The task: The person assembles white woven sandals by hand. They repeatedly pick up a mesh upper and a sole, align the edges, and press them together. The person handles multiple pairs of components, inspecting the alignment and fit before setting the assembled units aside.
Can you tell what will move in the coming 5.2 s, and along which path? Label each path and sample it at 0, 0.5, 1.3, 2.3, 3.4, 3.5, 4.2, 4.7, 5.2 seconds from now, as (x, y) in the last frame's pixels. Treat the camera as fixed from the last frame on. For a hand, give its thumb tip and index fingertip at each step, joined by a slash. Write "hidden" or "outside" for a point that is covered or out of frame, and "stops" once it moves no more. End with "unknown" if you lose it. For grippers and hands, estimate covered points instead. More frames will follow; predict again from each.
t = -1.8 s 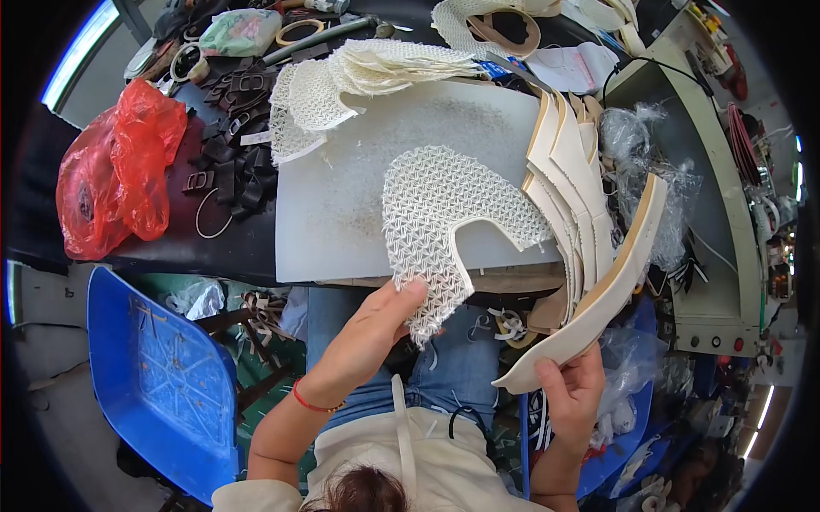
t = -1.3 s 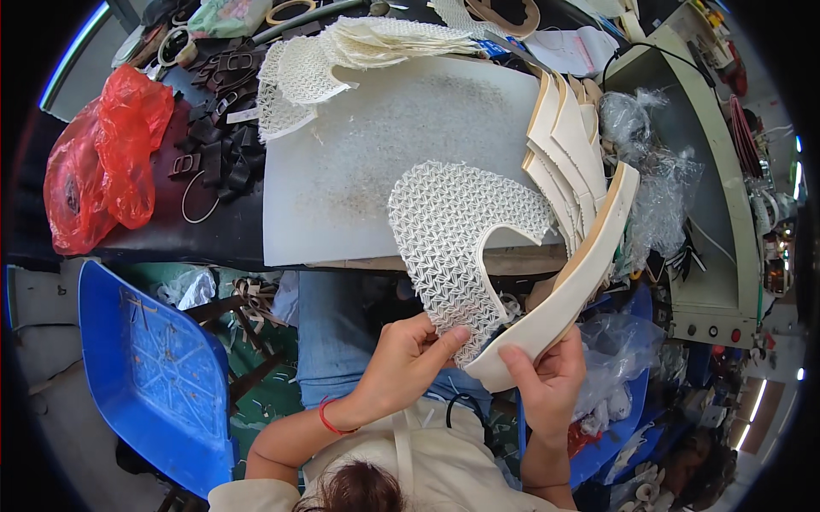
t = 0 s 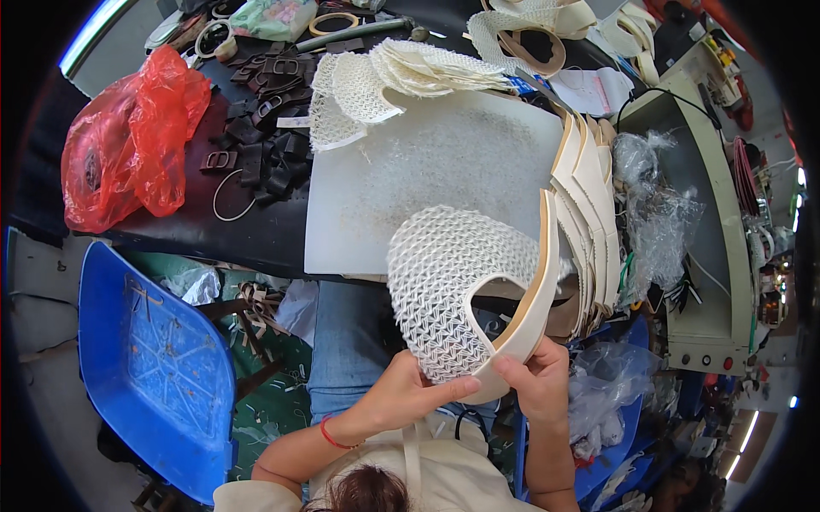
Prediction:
white woven mesh upper: (442, 256) (411, 201) (588, 177) (580, 178) (508, 310) (513, 317) (443, 262) (444, 271) (435, 266)
cream leather strap with buckle: (523, 330) (493, 330) (605, 211) (584, 273) (547, 371) (529, 382) (489, 360) (487, 348) (487, 345)
left hand: (476, 383)/(481, 355) (453, 329)/(463, 339) (547, 349)/(615, 354) (532, 286)/(563, 242) (485, 265)/(505, 257) (489, 272)/(500, 261) (433, 280)/(469, 279) (447, 289)/(467, 279) (444, 293)/(466, 281)
right hand: (498, 357)/(497, 340) (554, 424)/(562, 416) (598, 310)/(550, 294) (536, 313)/(574, 264) (596, 361)/(583, 358) (553, 358)/(533, 352) (515, 351)/(520, 331) (514, 333)/(541, 293) (515, 325)/(533, 293)

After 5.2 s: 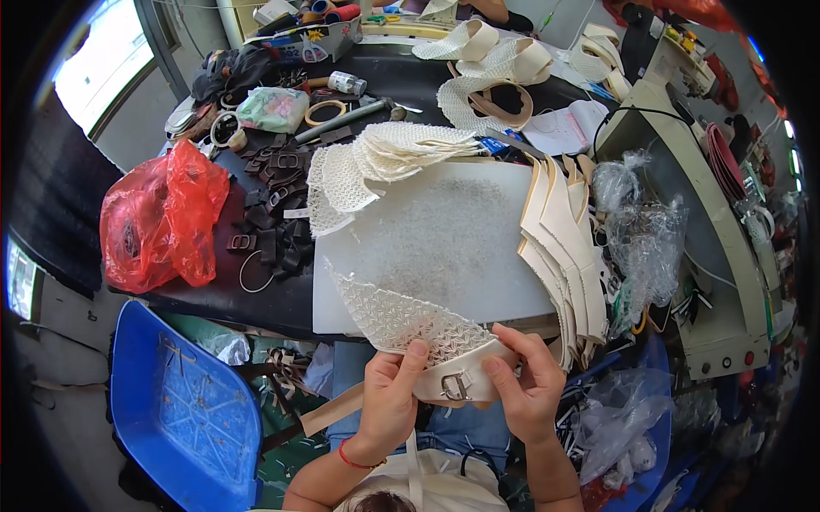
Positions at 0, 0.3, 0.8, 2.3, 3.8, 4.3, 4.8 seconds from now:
white woven mesh upper: (407, 320) (411, 319) (424, 296) (454, 181) (421, 48) stops
cream leather strap with buckle: (455, 380) (447, 385) (431, 389) (343, 227) (382, 60) stops
white woven mesh upper: hidden hidden hidden hidden (345, 133) (284, 152) (417, 356)
white woven mesh upper: hidden hidden hidden hidden (430, 186) (413, 161) (400, 145)
left hand: (415, 340)/(438, 330) (455, 401)/(434, 329) (431, 392)/(422, 338) (391, 277)/(383, 257) (439, 158)/(437, 149) (243, 86)/(258, 81) (426, 304)/(425, 296)
right hand: (485, 363)/(497, 334) (486, 368)/(492, 348) (451, 363)/(459, 361) (451, 352)/(451, 329) (448, 241)/(494, 205) (470, 217)/(466, 209) (466, 286)/(473, 251)

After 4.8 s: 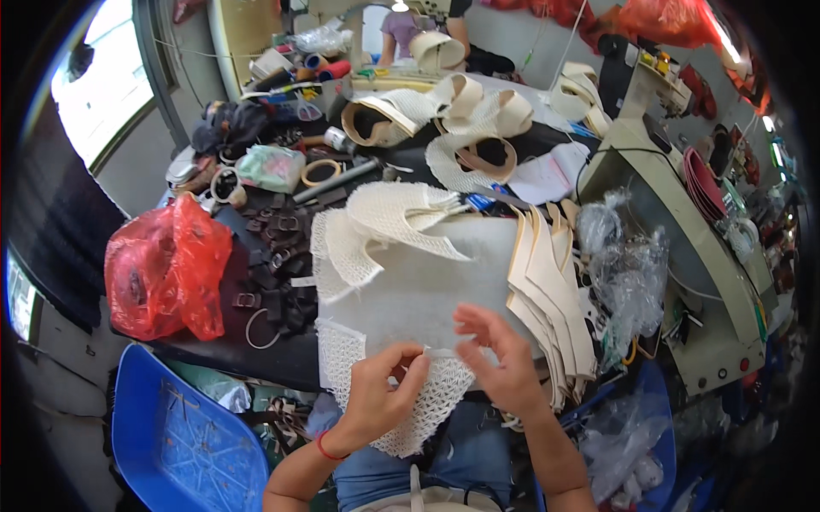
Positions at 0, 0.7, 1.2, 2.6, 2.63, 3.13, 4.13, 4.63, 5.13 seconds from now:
white woven mesh upper: (416, 407) (410, 376) (421, 374) stops
stack of white mesh uppers: (359, 237) (359, 237) (359, 237) (354, 221) (355, 221) (358, 226) (366, 219) (365, 220) (358, 217)
left hand: (422, 362)/(421, 354) (366, 294)/(362, 278) (378, 333)/(386, 292) (358, 252)/(358, 235) (358, 257)/(359, 239) (363, 268)/(363, 261) (373, 258)/(377, 244) (382, 264)/(379, 237) (376, 253)/(380, 244)
right hand: (456, 345)/(462, 313) (478, 315)/(477, 304) (390, 260)/(401, 243) (397, 241)/(396, 239) (398, 239)/(397, 237) (400, 231)/(398, 230) (418, 255)/(418, 252) (412, 256)/(412, 253) (441, 307)/(438, 302)

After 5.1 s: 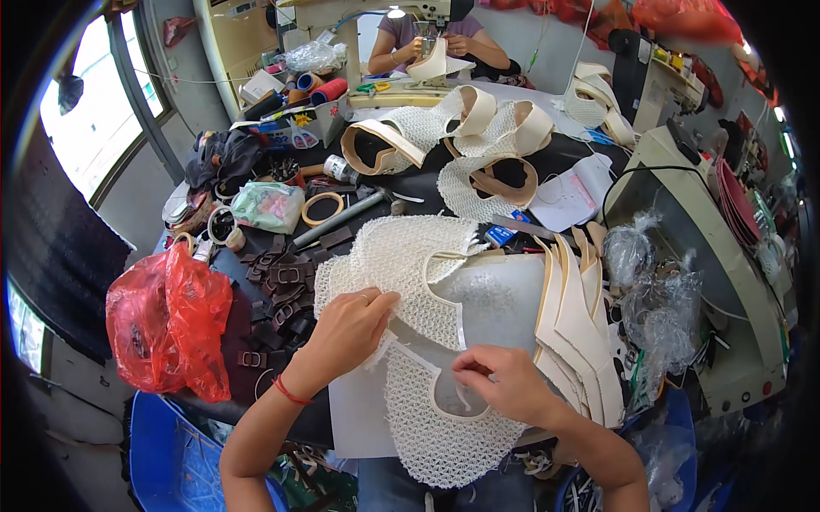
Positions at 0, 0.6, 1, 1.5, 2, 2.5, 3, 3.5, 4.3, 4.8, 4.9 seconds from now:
white woven mesh upper: (446, 444) (446, 444) (446, 444) (446, 444) (420, 438) outside outside (475, 475) (417, 470) (420, 493) (421, 495)
left hand: (388, 312)/(393, 301) (356, 333)/(357, 302) (487, 479)/(486, 453) (319, 485)/(318, 473) (488, 457)/(490, 441) (502, 465)/(499, 462) (480, 467)/(483, 462) (399, 457)/(356, 431) (381, 457)/(392, 453) (395, 463)/(397, 460) (398, 465)/(401, 464)
right hand: (463, 373)/(460, 366) (558, 386)/(559, 381) (524, 453)/(530, 443) (508, 448)/(511, 438) (516, 442)/(520, 434) (522, 466)/(524, 454) (529, 456)/(534, 452) (517, 446)/(516, 428) (401, 454)/(386, 448) (415, 468)/(400, 456) (414, 470)/(404, 460)

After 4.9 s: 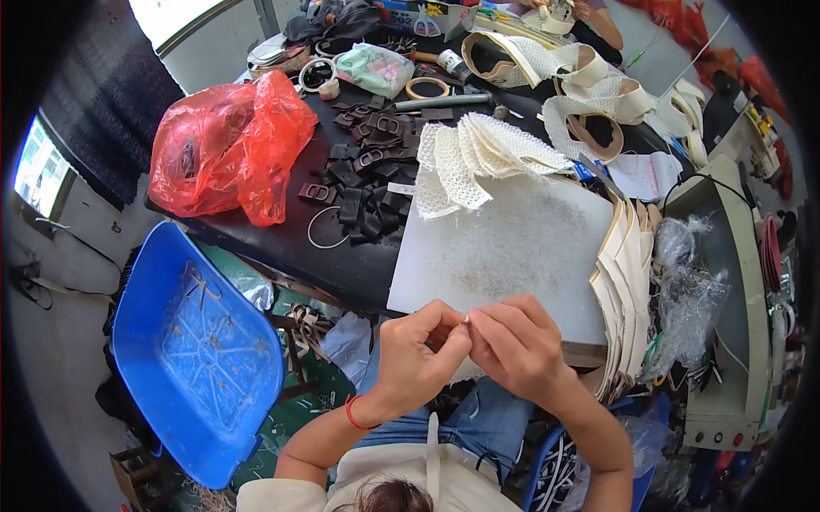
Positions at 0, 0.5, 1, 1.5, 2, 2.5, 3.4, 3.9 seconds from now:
white woven mesh upper: (466, 370) (470, 332) (531, 270) (513, 240) (513, 240) (513, 240) (513, 240) (511, 262)
cream leather strap with buckle: hidden hidden (631, 273) (645, 331) (616, 401) (595, 440) (593, 406) (638, 389)
left hand: (464, 323)/(463, 324) (453, 271)/(465, 267) (542, 306)/(556, 270) (618, 365)/(622, 337) (552, 404)/(565, 416) (533, 433)/(533, 444) (510, 408)/(515, 397) (480, 334)/(485, 313)
right hand: (477, 332)/(479, 313) (567, 409)/(573, 403) (630, 307)/(649, 298) (622, 385)/(665, 373) (568, 432)/(578, 413) (534, 459)/(534, 455) (557, 433)/(559, 407) (590, 415)/(607, 391)

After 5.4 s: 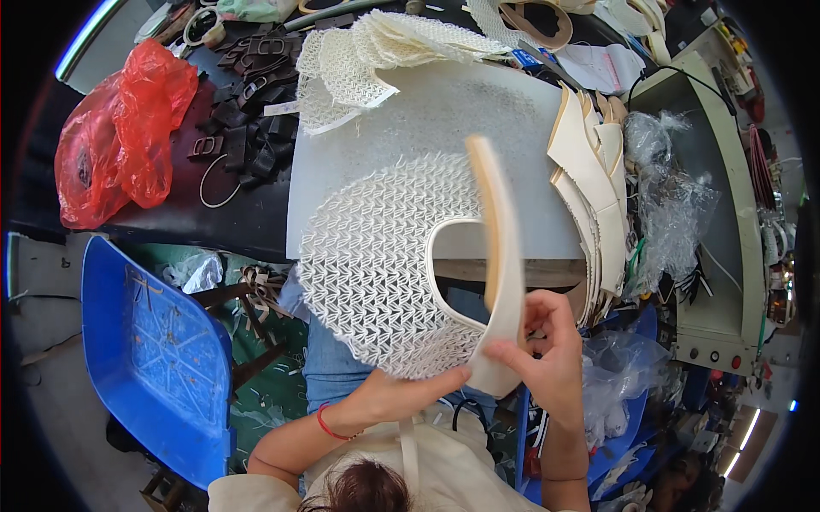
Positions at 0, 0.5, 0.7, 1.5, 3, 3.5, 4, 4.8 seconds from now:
white woven mesh upper: (378, 262) (393, 263) (381, 256) (438, 301) (557, 315) (532, 294) (540, 283) (518, 292)
cream leather strap with buckle: (506, 301) (515, 300) (517, 299) (574, 373) (594, 280) (587, 146) (585, 232) (700, 312)
left hand: (468, 375)/(476, 339) (468, 380)/(470, 335) (469, 371)/(466, 341) (620, 442)/(650, 411) (525, 384)/(577, 409) (540, 357)/(599, 333) (526, 328)/(591, 322) (469, 204)/(432, 141)
right hand: (497, 339)/(517, 315) (487, 346)/(483, 333) (483, 343)/(484, 330) (648, 440)/(697, 411) (618, 215)/(557, 235) (585, 169)/(535, 209) (586, 185)/(542, 212) (754, 361)/(770, 335)

